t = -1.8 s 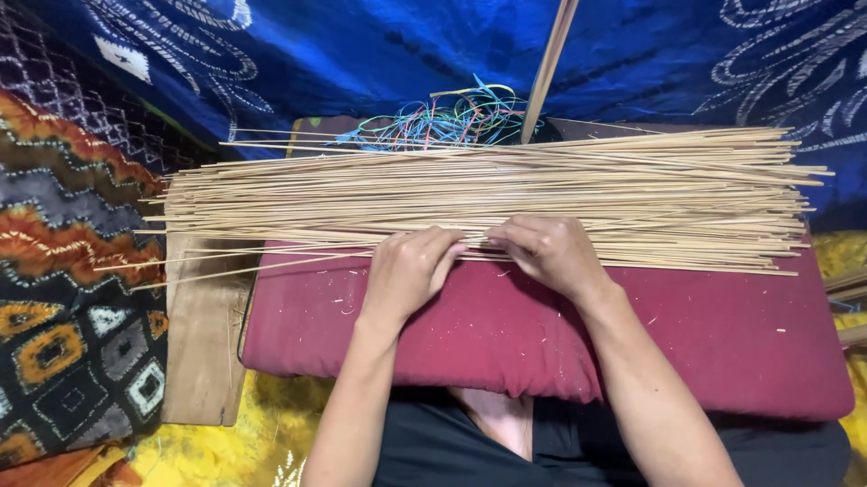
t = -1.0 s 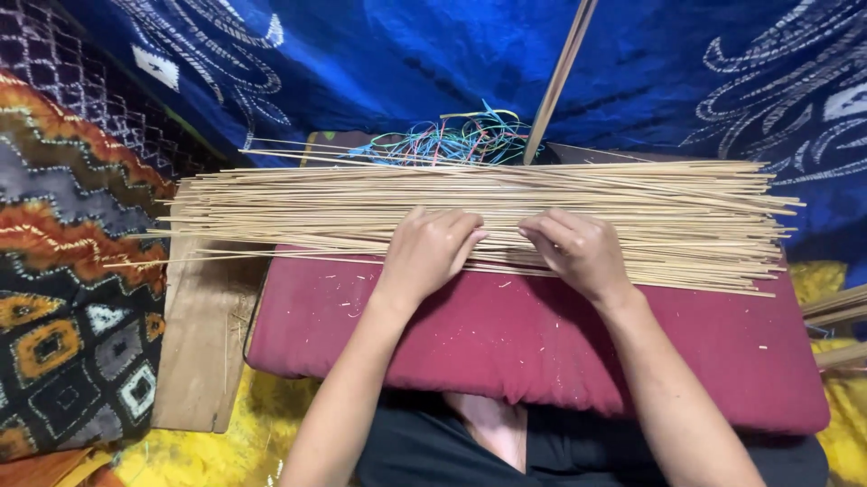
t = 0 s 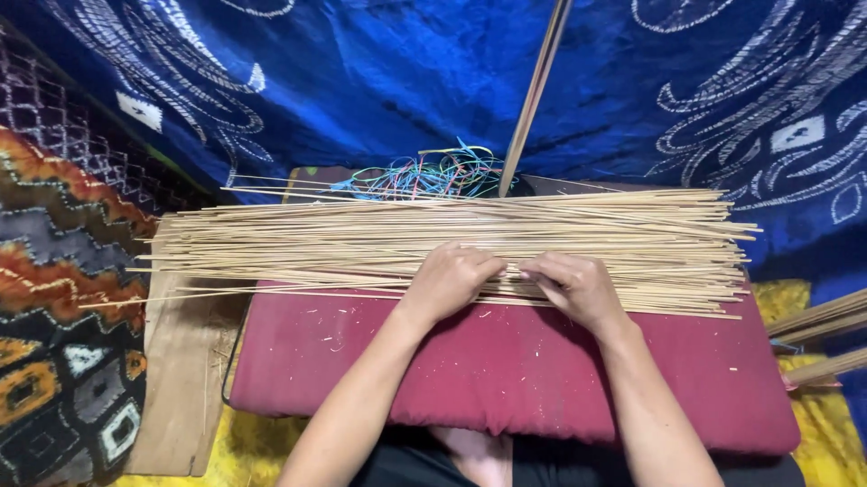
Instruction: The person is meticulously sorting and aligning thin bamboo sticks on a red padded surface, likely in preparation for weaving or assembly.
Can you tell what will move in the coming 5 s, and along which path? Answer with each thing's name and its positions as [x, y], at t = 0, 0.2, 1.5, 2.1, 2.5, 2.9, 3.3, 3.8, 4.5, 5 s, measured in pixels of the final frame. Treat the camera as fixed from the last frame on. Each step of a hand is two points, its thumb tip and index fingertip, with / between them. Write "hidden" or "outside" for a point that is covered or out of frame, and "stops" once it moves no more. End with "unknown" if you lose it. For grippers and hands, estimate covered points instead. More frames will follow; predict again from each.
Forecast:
thin bamboo stick: [447, 272] [446, 267] [426, 257] [424, 258] [419, 267] [418, 257] [410, 261] stops
left hand: [494, 267]/[499, 270] [480, 265]/[482, 267] [487, 254]/[486, 255] [480, 261]/[484, 262] [493, 271]/[494, 271] [492, 263]/[492, 258] [487, 263]/[488, 261] [493, 273]/[491, 273] stops
right hand: [534, 274]/[525, 274] [549, 269]/[542, 271] [547, 263]/[539, 258] [548, 263]/[541, 262] [532, 271]/[524, 270] [542, 264]/[538, 261] [538, 264]/[533, 261] [535, 269]/[532, 269] [540, 266]/[537, 266] [547, 261]/[545, 261]

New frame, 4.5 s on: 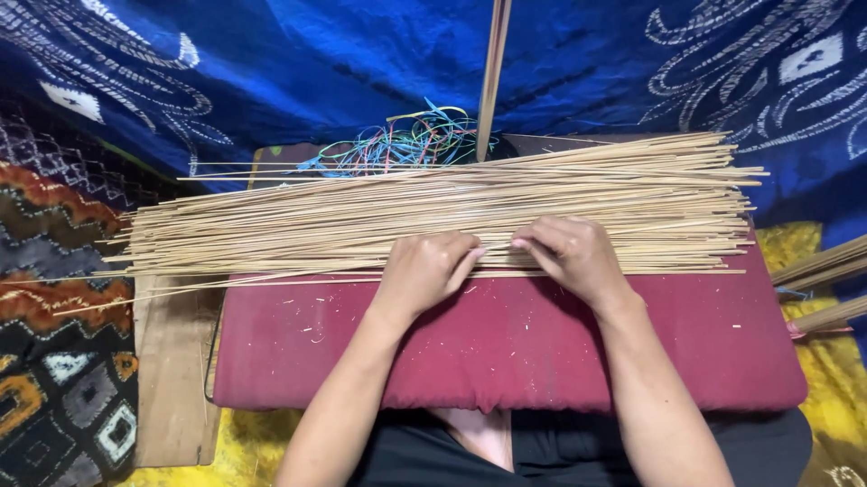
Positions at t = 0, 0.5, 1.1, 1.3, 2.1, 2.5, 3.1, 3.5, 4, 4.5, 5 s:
thin bamboo stick: [386, 252] [381, 250] [380, 255] [384, 252] [384, 253] [383, 252] [441, 233] [442, 246] [448, 244] [473, 310] [476, 354]
left hand: [474, 255]/[474, 251] [474, 249]/[474, 247] [483, 255]/[484, 255] [477, 256]/[480, 259] [480, 254]/[477, 259] [483, 254]/[481, 258] [463, 234]/[465, 231] [476, 250]/[475, 249] [476, 247]/[478, 246] [435, 319]/[444, 316] [433, 359]/[440, 358]
right hand: [524, 242]/[521, 241] [531, 236]/[529, 236] [520, 248]/[516, 249] [522, 246]/[518, 251] [520, 246]/[511, 251] [520, 246]/[516, 252] [636, 178]/[618, 180] [519, 236]/[512, 238] [517, 238]/[509, 237] [602, 307]/[590, 305] [584, 350]/[576, 354]

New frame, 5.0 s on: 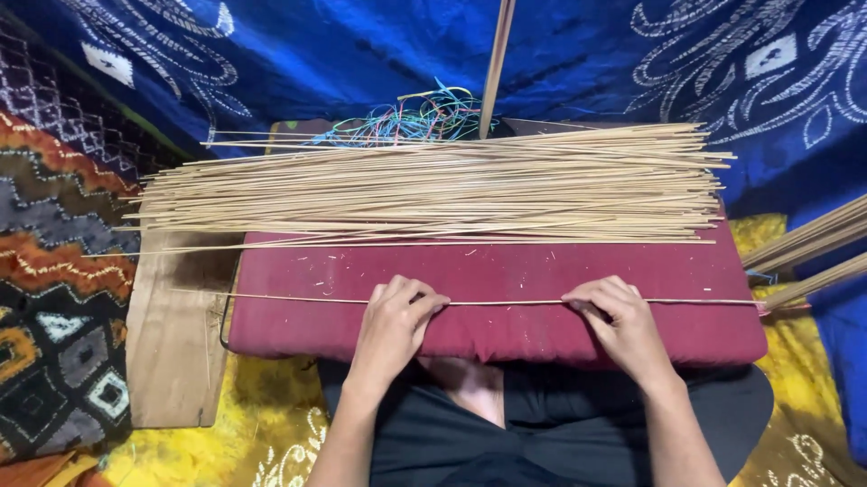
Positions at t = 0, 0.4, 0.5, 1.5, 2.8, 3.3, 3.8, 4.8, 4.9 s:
thin bamboo stick: hidden hidden hidden [458, 178] [399, 166] [405, 181] [399, 189] stops
left hand: [439, 306]/[445, 306] [434, 309]/[441, 308] [435, 308]/[442, 307] [466, 185]/[462, 179] [450, 166]/[455, 163] [478, 183]/[479, 181] [491, 188]/[491, 186] [478, 183]/[481, 183] [476, 184]/[480, 186]
right hand: [574, 302]/[567, 306] [570, 309]/[561, 308] [570, 307]/[561, 306] [526, 186]/[524, 178] [556, 171]/[552, 170] [544, 179]/[540, 178] [531, 189]/[528, 187] [544, 183]/[535, 185] [541, 183]/[531, 183]

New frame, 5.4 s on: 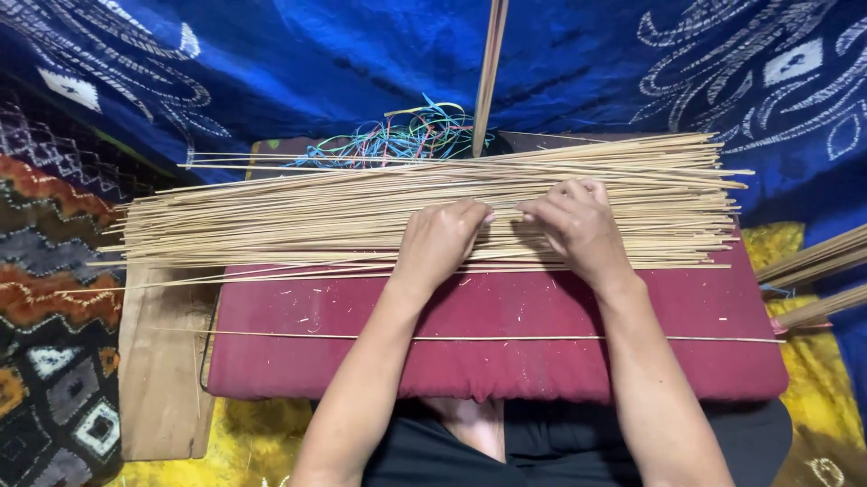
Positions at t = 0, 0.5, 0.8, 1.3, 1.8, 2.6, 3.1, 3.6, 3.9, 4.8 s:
thin bamboo stick: [386, 218] [388, 214] [387, 219] [395, 209] [402, 214] [417, 210] [422, 217] [434, 212] [436, 215] [451, 210]
right hand: [529, 217]/[523, 212] [559, 211]/[545, 204] [546, 223]/[530, 223] [547, 217]/[535, 213] [537, 216]/[528, 213] [549, 210]/[539, 217] [550, 213]/[537, 220] [538, 215]/[532, 215] [530, 219]/[523, 217] [541, 217]/[532, 215]

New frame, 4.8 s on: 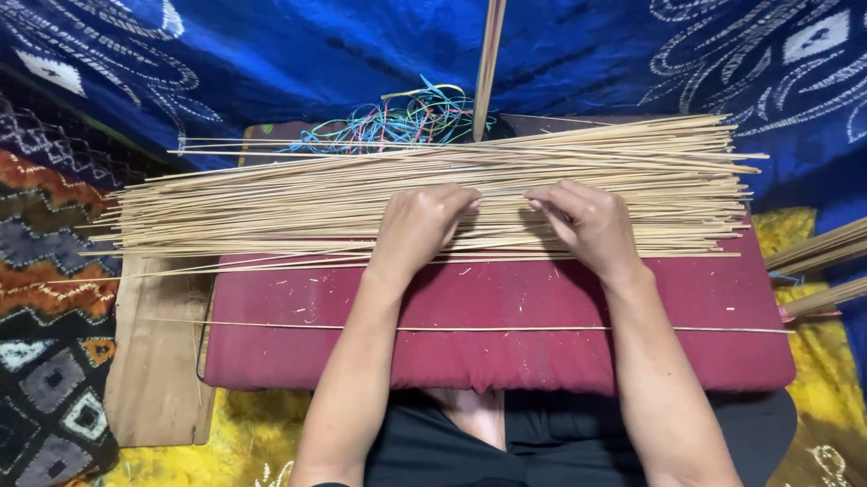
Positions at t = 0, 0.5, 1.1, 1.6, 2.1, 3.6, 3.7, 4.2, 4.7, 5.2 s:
thin bamboo stick: [450, 199] [465, 207] [474, 208] [483, 199] [489, 201] [511, 208] [511, 210] [515, 203] [516, 201] [524, 203]
left hand: [466, 204]/[473, 203] [474, 213]/[482, 217] [476, 214]/[482, 216] [474, 205]/[479, 203] [470, 207]/[473, 206] [468, 216]/[477, 216] [470, 221]/[478, 218] [472, 212]/[477, 211] stops
right hand: [543, 206]/[533, 204] [529, 211]/[521, 213] [528, 214]/[519, 214] [524, 205]/[516, 206] [529, 208]/[522, 207] [541, 206]/[528, 211] [523, 216]/[512, 217] [523, 207]/[511, 209] [516, 210]/[504, 209] [517, 209]/[502, 208]

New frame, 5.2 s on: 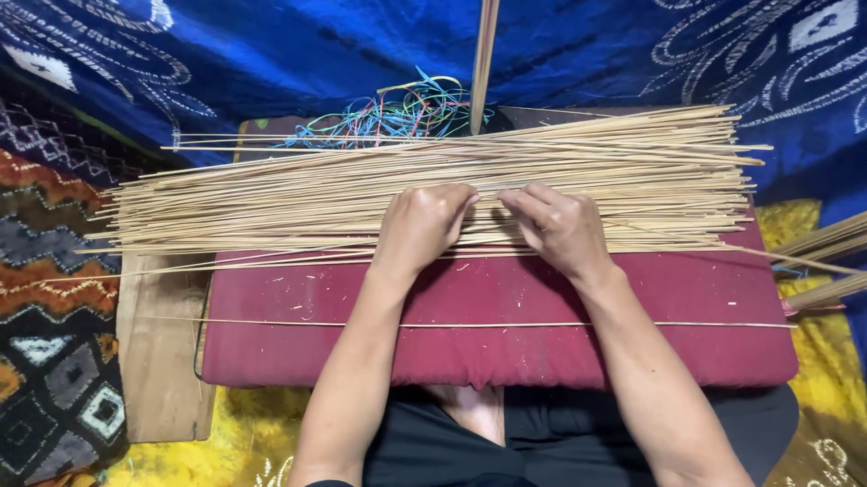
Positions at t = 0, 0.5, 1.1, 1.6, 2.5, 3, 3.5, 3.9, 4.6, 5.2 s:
thin bamboo stick: [523, 198] [530, 204] [537, 203] [542, 197] [547, 200] [548, 205] [550, 208] [556, 192] [554, 200] [549, 206]
left hand: [466, 202]/[471, 200] [457, 213]/[471, 218] [468, 217]/[477, 216] [463, 204]/[468, 202] [464, 194]/[467, 193] [449, 215]/[460, 216] [450, 215]/[467, 219] [444, 203]/[457, 199] [440, 187]/[446, 188] [428, 192]/[432, 192]
right hand: [516, 204]/[501, 203] [525, 203]/[513, 209] [533, 202]/[522, 210] [529, 203]/[518, 201] [527, 203]/[514, 200] [525, 209]/[510, 214] [515, 212]/[500, 215] [528, 195]/[512, 195] [519, 198]/[492, 190] [510, 205]/[484, 198]

